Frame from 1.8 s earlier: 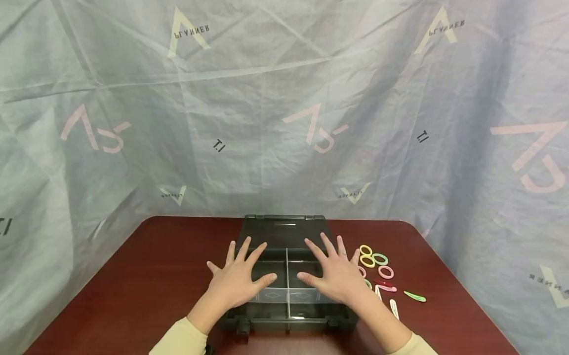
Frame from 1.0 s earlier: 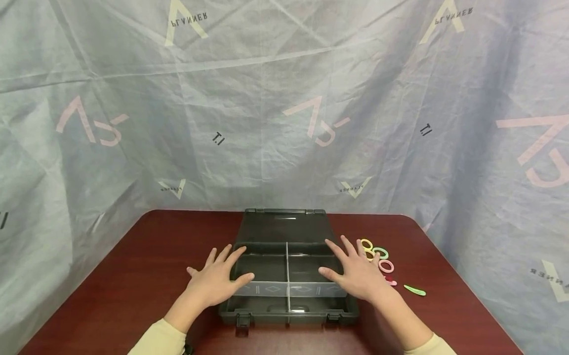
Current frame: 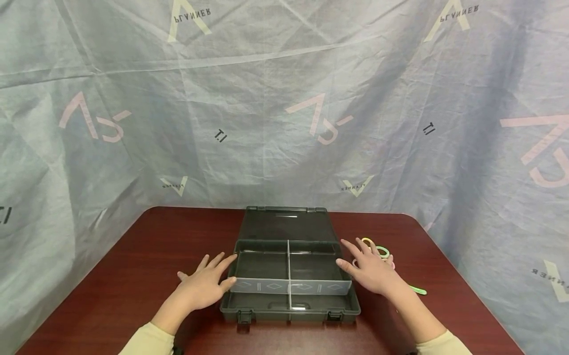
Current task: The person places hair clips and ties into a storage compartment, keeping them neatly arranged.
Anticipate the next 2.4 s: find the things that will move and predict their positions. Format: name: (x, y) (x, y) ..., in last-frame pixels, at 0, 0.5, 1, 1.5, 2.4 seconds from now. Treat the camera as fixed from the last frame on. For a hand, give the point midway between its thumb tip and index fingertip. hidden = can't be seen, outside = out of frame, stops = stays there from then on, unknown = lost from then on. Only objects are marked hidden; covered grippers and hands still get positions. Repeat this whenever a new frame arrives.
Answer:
right hand: (344, 249) (354, 252) (370, 271) (374, 277) (380, 276)

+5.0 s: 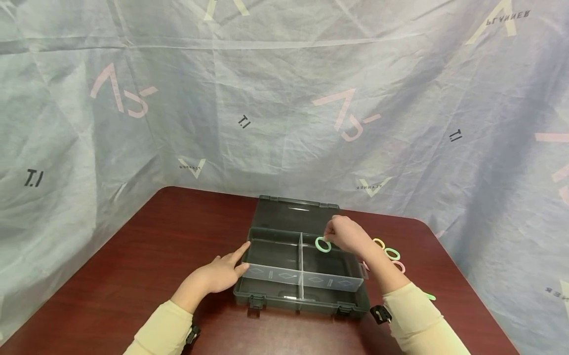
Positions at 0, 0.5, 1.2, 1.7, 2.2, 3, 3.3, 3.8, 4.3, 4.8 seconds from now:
green hair tie: (323, 245) (308, 241) (295, 237) (285, 236) (275, 237) (264, 241) (261, 242) (259, 245) stops
right hand: (329, 240) (313, 236) (299, 233) (290, 232) (281, 233) (269, 237) (267, 238) stops

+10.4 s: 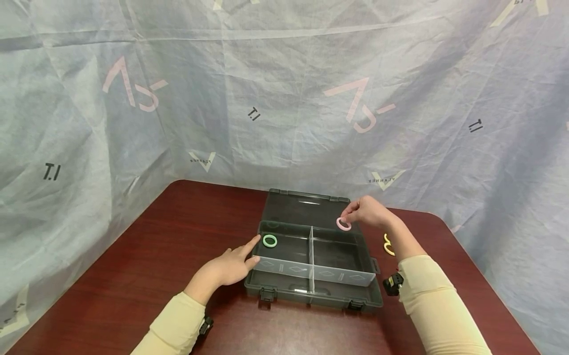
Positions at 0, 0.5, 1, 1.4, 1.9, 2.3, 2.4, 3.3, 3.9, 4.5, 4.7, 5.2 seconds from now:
pink hair tie: (343, 224) (330, 224) (314, 224) (303, 224) (294, 228) (290, 233) (289, 234) (288, 239) stops
right hand: (345, 220) (332, 220) (316, 221) (304, 221) (296, 225) (291, 229) (290, 230) (288, 235) (288, 236) (286, 233) (287, 227) (317, 211)

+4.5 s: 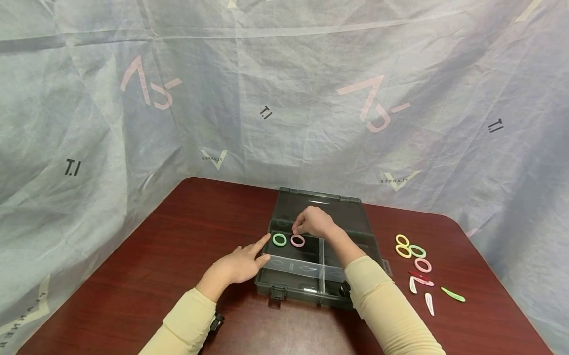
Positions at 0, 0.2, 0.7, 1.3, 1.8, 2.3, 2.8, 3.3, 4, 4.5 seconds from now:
green hair tie: (417, 251) (417, 251) (417, 251) (417, 251) (417, 251) (417, 251) (417, 251) (417, 251) (402, 238) (373, 222)
right hand: (297, 233) (297, 226) (328, 211) (371, 218) (390, 231) (401, 241) (417, 246) (422, 251) (404, 235) (375, 219)

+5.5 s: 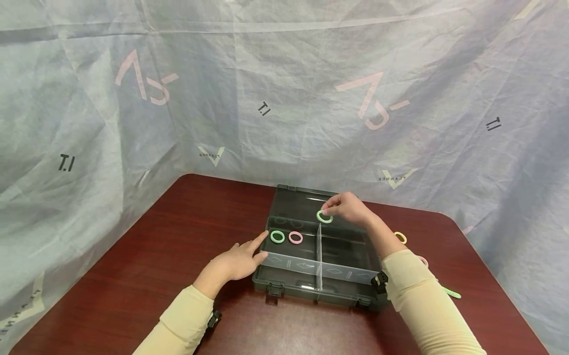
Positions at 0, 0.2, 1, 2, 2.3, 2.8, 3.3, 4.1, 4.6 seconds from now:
green hair tie: (325, 217) (318, 220) (311, 228) (311, 236) (310, 237) stops
right hand: (326, 213) (319, 217) (312, 224) (313, 233) (312, 234) (312, 233) (313, 229) (357, 214) (390, 229)

